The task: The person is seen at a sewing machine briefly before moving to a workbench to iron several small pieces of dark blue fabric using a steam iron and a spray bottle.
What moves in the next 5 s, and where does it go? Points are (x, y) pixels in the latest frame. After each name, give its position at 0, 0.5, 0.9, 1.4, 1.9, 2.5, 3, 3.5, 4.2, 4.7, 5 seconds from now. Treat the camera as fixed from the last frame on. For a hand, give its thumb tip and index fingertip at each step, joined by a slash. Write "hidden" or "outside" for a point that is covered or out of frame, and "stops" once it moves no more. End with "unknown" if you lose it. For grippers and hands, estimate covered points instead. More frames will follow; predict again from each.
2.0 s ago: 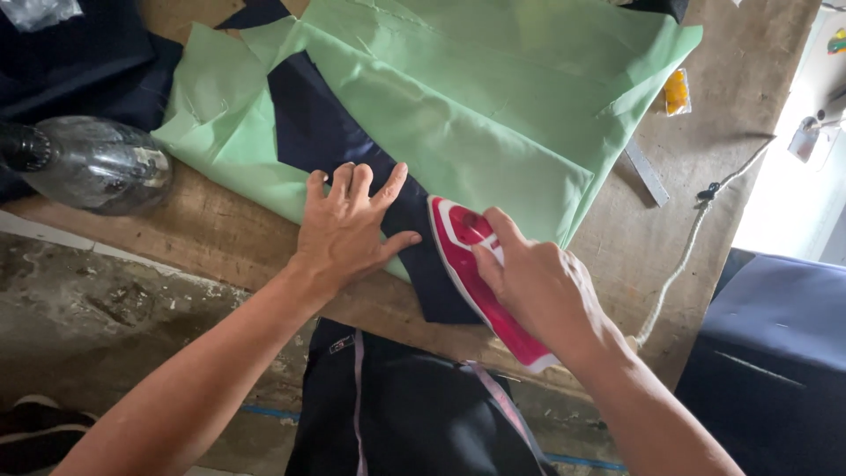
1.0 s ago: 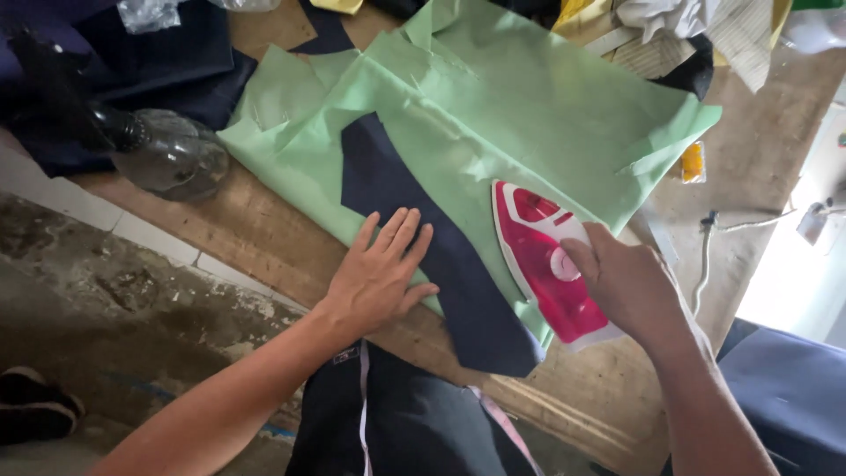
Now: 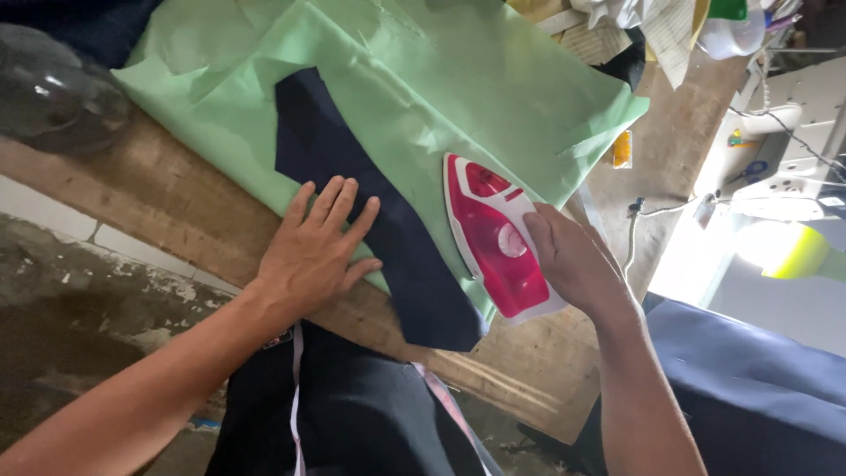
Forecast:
pink and white steam iron: (506, 239) (507, 243) (510, 243) (483, 259) (491, 246) (491, 246) (491, 246) (516, 246) (421, 203) (378, 158) (371, 155)
clear spray bottle with black nozzle: (50, 90) (50, 90) (50, 90) (11, 81) (429, 290) (447, 320) (348, 248) (41, 55) (38, 61) stops
left hand: (383, 260)/(378, 203) (382, 260)/(377, 204) (385, 263)/(379, 203) (116, 124)/outside (438, 352)/(409, 264) (472, 354)/(430, 301) (367, 285)/(330, 211) (125, 94)/outside (362, 202)/(340, 121) (357, 208)/(301, 104) (346, 198)/(296, 106)
right hand: (524, 207)/(523, 215) (525, 207)/(534, 222) (523, 213)/(537, 203) (479, 236)/(487, 190) (387, 265)/(410, 212) (404, 246)/(406, 256) (422, 228)/(465, 140) (526, 210)/(521, 186) (409, 192)/(418, 160) (373, 147)/(384, 123) (370, 148)/(383, 127)

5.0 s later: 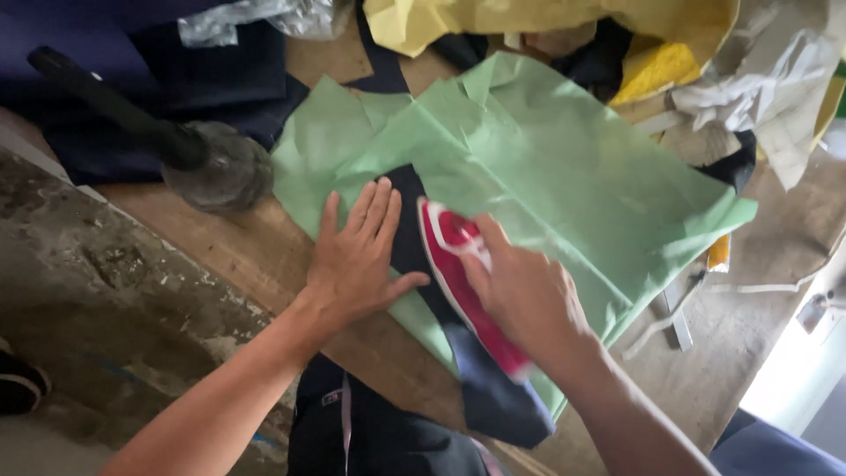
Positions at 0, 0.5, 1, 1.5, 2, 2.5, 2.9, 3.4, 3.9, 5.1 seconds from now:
pink and white steam iron: (476, 284) (490, 308) (487, 297) (465, 265) (454, 255) (441, 257) (462, 279) (495, 329) (477, 293) (497, 330)
left hand: (428, 280)/(398, 195) (421, 193)/(415, 185) (424, 189)/(412, 185) (415, 169)/(392, 156) (390, 256)/(390, 226) (375, 293)/(378, 242) (414, 276)/(415, 213) (433, 273)/(439, 205) (423, 247)/(411, 183) (428, 179)/(430, 162)
right hand: (465, 253)/(477, 226) (480, 280)/(489, 250) (476, 272)/(486, 241) (450, 234)/(471, 217) (438, 212)/(456, 194) (428, 219)/(444, 191) (447, 231)/(463, 207) (485, 288)/(498, 256) (466, 256)/(479, 228) (487, 306)/(503, 283)

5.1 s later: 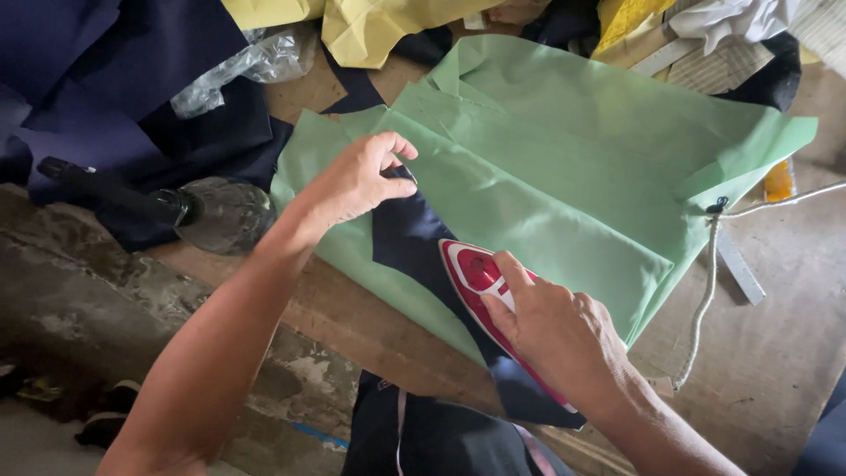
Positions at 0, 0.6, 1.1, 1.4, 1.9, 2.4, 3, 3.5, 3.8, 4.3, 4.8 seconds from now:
pink and white steam iron: (506, 317) (507, 322) (584, 304) (613, 302) (613, 302) (613, 302) (613, 302) (613, 302) (613, 302) (601, 295) (599, 368)
curved dark blue fabric piece: (451, 291) (451, 293) (481, 299) (482, 329) (487, 406) (498, 437) (497, 383) (497, 282) (422, 210) (395, 177) (392, 182)
left hand: (410, 183)/(410, 166) (412, 188)/(413, 156) (407, 193)/(413, 152) (439, 232)/(447, 171) (496, 317)/(497, 308) (540, 387)/(515, 351) (510, 392)/(464, 257) (486, 297)/(472, 284) (433, 215)/(443, 192) (471, 338)/(481, 278) (478, 332)/(486, 275)
right hand: (486, 296)/(504, 269) (489, 302)/(507, 280) (569, 271)/(577, 245) (496, 284)/(494, 240) (474, 321)/(463, 316) (497, 354)/(481, 347) (515, 324)/(503, 326) (594, 335)/(589, 332) (528, 349)/(514, 331) (596, 280)/(620, 237) (581, 365)/(587, 313)

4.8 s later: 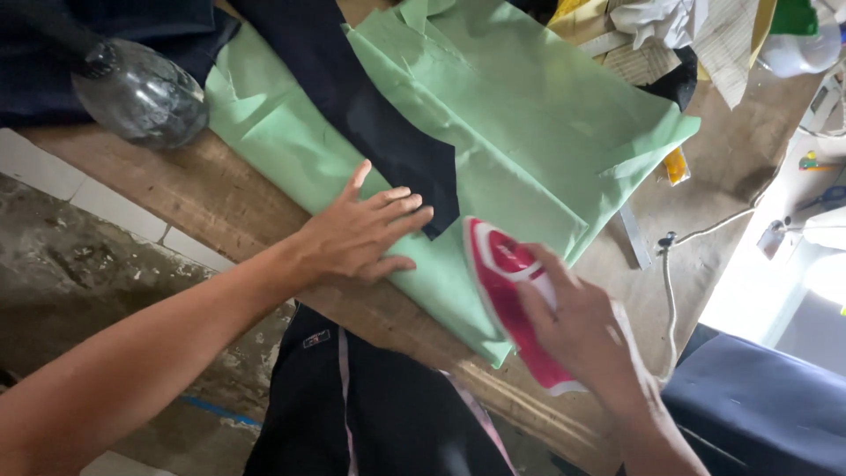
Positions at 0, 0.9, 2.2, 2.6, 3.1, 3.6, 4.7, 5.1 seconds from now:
pink and white steam iron: (524, 301) (468, 284) (452, 266) (478, 285) (488, 297) (464, 272) (455, 262) (544, 298)
curved dark blue fabric piece: (350, 99) (350, 99) (350, 99) (350, 99) (350, 99) (350, 99) (350, 99) (371, 96)
left hand: (417, 265)/(430, 211) (373, 187)/(412, 136) (366, 184)/(387, 111) (417, 196)/(407, 126) (411, 189)/(403, 124) (425, 239)/(420, 170) (329, 125)/(311, 125) (362, 88)/(341, 88)
right hand: (512, 286)/(521, 246) (457, 260)/(464, 222) (442, 242)/(449, 209) (466, 257)/(479, 225) (484, 271)/(492, 241) (449, 243)/(459, 210) (446, 237)/(453, 203) (529, 262)/(537, 235)

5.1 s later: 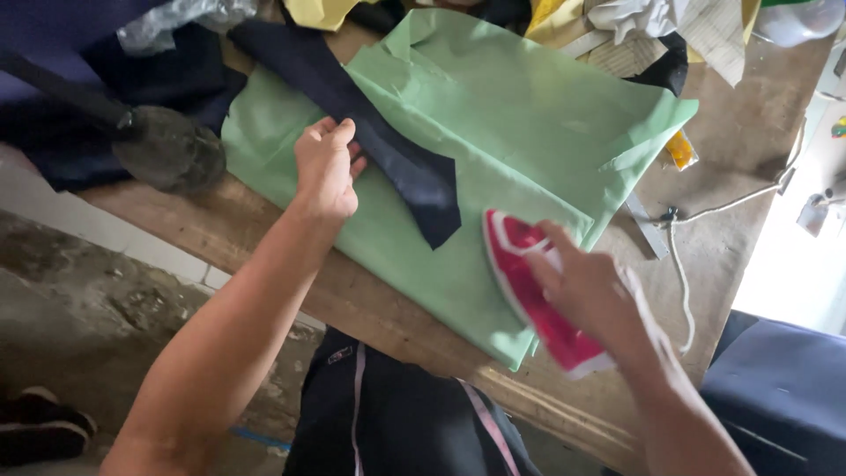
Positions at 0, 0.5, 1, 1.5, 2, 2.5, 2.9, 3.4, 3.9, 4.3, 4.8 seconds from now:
pink and white steam iron: (546, 291) (571, 265) (571, 265) (571, 265) (533, 281) (496, 285) (503, 300) (568, 308) (571, 253) (522, 288) (485, 270)
curved dark blue fabric piece: (360, 122) (447, 182) (381, 215) (362, 153) (370, 151) (370, 151) (370, 151) (378, 163) (372, 153) (373, 161) (366, 152)
left hand: (353, 116)/(336, 119) (415, 170)/(419, 171) (398, 181)/(387, 179) (408, 267)/(425, 214) (432, 265)/(436, 204) (427, 270)/(415, 190) (425, 268)/(422, 191) (430, 263)/(440, 256) (452, 236)/(441, 235) (431, 312)/(446, 264) (416, 282)/(414, 217)
right hand: (523, 256)/(531, 230) (562, 199)/(570, 130) (456, 267)/(453, 282) (543, 261)/(561, 249) (518, 267)/(525, 226) (487, 261)/(494, 227) (497, 275)/(504, 240) (551, 260)/(558, 231) (560, 225)/(570, 194) (519, 258)/(527, 226) (474, 238)/(483, 208)

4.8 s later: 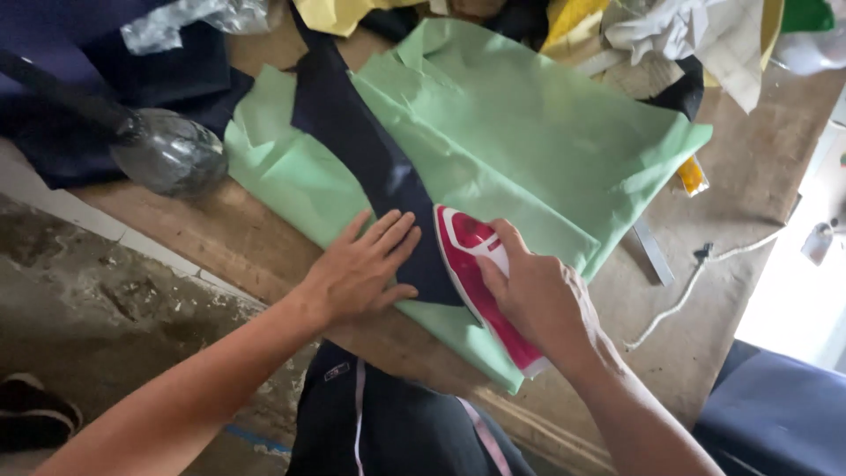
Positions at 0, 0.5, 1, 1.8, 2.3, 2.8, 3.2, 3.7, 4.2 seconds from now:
pink and white steam iron: (489, 287) (471, 257) (475, 270) (487, 292) (516, 336) (514, 319) (490, 285) (471, 264) (472, 270)
curved dark blue fabric piece: (373, 161) (373, 161) (373, 161) (373, 161) (373, 161) (414, 211) (402, 215) stops
left hand: (418, 294)/(420, 228) (415, 285)/(417, 228) (416, 279)/(413, 226) (436, 253)/(435, 196) (421, 249)/(426, 198) (449, 255)/(458, 210) (440, 245)/(434, 187) (417, 232)/(395, 170) (413, 232)/(389, 168)
right hand: (481, 256)/(492, 225) (464, 229)/(476, 199) (461, 236)/(474, 207) (479, 263)/(493, 233) (515, 312)/(521, 284) (519, 294)/(523, 262) (489, 260)/(499, 229) (461, 228)/(471, 199) (456, 233)/(468, 203)

